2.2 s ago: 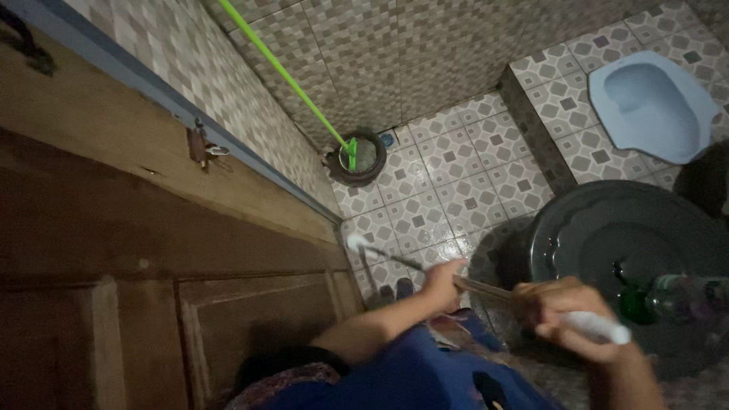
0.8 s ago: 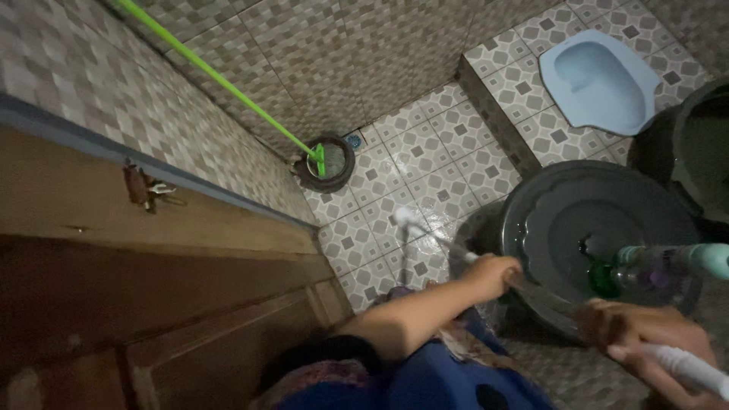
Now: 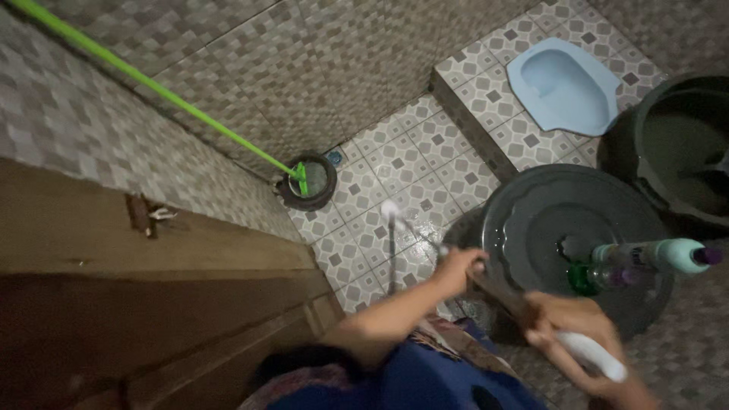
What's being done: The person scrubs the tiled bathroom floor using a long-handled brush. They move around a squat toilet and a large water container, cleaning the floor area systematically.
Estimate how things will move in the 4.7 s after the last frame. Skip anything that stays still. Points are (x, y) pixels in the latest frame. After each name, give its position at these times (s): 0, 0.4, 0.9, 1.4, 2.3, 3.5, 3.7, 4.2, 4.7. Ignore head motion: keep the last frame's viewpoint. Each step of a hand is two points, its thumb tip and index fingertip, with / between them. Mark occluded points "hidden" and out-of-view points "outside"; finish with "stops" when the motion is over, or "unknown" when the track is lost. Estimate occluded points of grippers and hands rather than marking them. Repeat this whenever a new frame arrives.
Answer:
long-handled scrub brush with white head and grip: (492, 287) (477, 279) (499, 321) (452, 272) (459, 271) (462, 281) (468, 300) (453, 277) (462, 260)
left hand: (479, 265)/(483, 256) (461, 261)/(477, 249) (484, 297)/(500, 288) (452, 257)/(455, 250) (466, 261)/(452, 257) (477, 281)/(462, 275) (482, 304)/(462, 292) (463, 258)/(448, 260) (441, 249)/(454, 243)
right hand: (534, 332)/(556, 343) (516, 337)/(526, 343) (550, 383)/(556, 395) (474, 315)/(477, 329) (471, 313)/(475, 327) (439, 322)/(446, 330) (449, 338)/(460, 351) (465, 318)/(476, 334) (476, 295)/(496, 308)

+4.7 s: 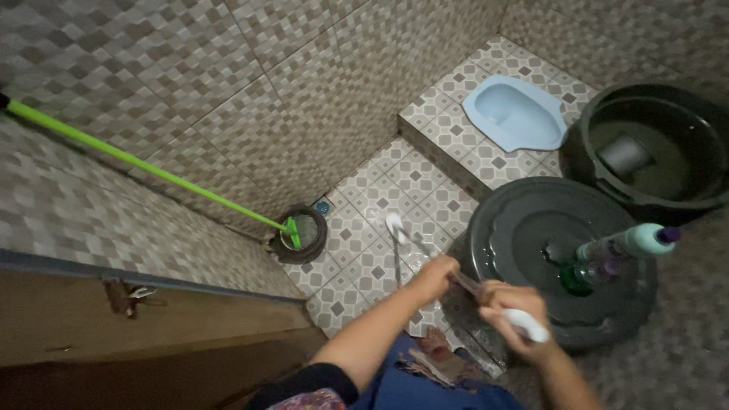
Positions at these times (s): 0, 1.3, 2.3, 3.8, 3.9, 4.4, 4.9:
long-handled scrub brush with white head and grip: (466, 282) (405, 172) (430, 104) (375, 135) (382, 131) (390, 126) (403, 128)
left hand: (445, 277)/(457, 269) (397, 184)/(400, 183) (410, 127)/(412, 105) (370, 146)/(363, 133) (376, 141)/(370, 129) (384, 134)/(385, 125) (403, 135)/(406, 133)
right hand: (482, 310)/(503, 320) (422, 166)/(435, 166) (489, 76)/(494, 82) (395, 119)/(405, 116) (402, 115)/(412, 111) (406, 109)/(416, 104) (413, 126)/(417, 119)

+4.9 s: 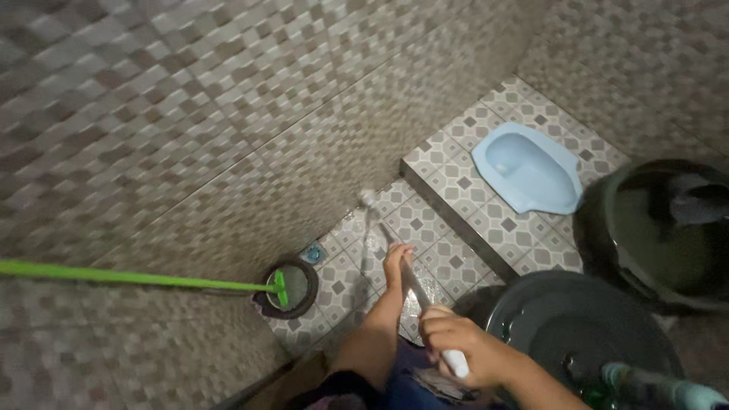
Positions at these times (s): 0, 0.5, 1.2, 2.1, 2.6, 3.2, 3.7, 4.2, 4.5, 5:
long-handled scrub brush with white head and grip: (412, 281) (408, 279) (449, 222) (433, 256) (403, 274) (416, 295) (396, 323) (419, 351) (422, 367) (392, 374)
left hand: (407, 251)/(411, 249) (400, 254)/(402, 251) (442, 220)/(433, 220) (433, 231)/(420, 236) (419, 239)/(407, 241) (424, 253)/(412, 255) (395, 281)/(384, 283) (411, 295)/(400, 297) (402, 309)/(388, 314) (381, 323)/(374, 324)
right hand: (435, 360)/(442, 354) (442, 342)/(451, 338) (463, 254)/(474, 249) (472, 335)/(483, 332) (378, 372)/(414, 364) outside outside outside outside outside

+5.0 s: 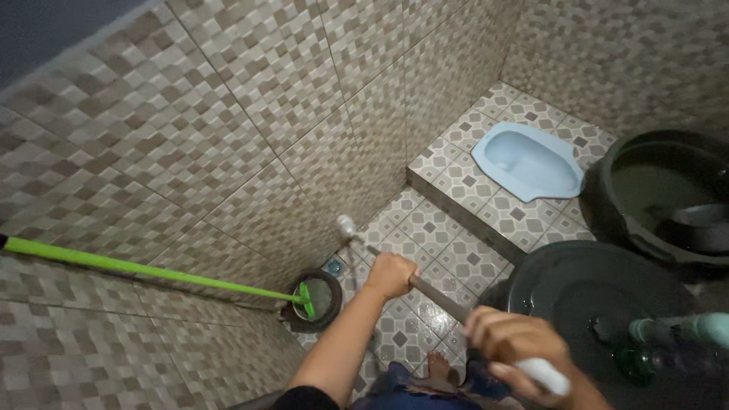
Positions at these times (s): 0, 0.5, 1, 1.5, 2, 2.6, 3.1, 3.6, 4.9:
long-handled scrub brush with white head and grip: (437, 297) (433, 305) (437, 337) (436, 351) (408, 359) (418, 358) (391, 335) (387, 312) (420, 338)
left hand: (419, 275)/(412, 277) (415, 274)/(412, 274) (415, 298)/(406, 301) (411, 307)/(403, 309) (386, 316)/(375, 321) (386, 314)/(375, 321) (359, 310)/(354, 313) (367, 293)/(358, 300) (390, 295)/(384, 300)
right hand: (493, 372)/(509, 376) (466, 387)/(482, 392) outside outside outside outside outside/(484, 406) (477, 362)/(482, 361) outside

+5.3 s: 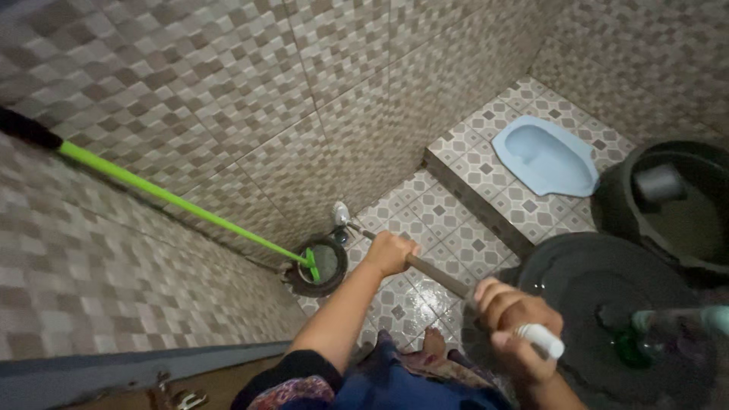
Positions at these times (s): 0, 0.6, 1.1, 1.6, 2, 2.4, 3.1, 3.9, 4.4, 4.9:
long-handled scrub brush with white head and grip: (437, 276) (465, 279) (477, 255) (537, 190) (576, 166) (568, 149) (534, 178) (453, 209) (493, 196) (518, 168)
left hand: (418, 249)/(410, 254) (436, 241)/(436, 239) (453, 229)/(462, 224) (503, 185)/(516, 177) (529, 167)/(548, 158) (523, 159)/(537, 153) (502, 186)/(510, 182) (431, 216)/(434, 213) (470, 200)/(478, 195) (492, 177)/(497, 173)
right hand: (507, 346)/(518, 346) (534, 362)/(544, 360) (537, 309)/(547, 313) (616, 218)/(627, 216) (706, 192)/(716, 196) (659, 143)/(662, 144) (586, 174)/(595, 177) (498, 215)/(508, 216) (525, 204)/(534, 204) (554, 167)/(560, 166)

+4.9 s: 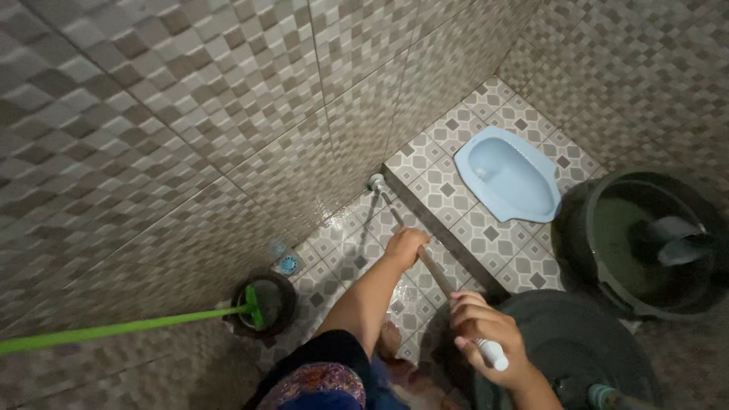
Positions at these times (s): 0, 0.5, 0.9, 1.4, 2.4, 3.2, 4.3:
long-handled scrub brush with white head and grip: (436, 272) (381, 330) (374, 367) (371, 402) outside outside outside
left hand: (419, 247)/(425, 244) (366, 296)/(364, 297) (364, 319)/(365, 310) (361, 360)/(368, 349) (394, 406)/(400, 400) outside outside
right hand: (456, 342)/(463, 343) outside outside outside outside outside outside

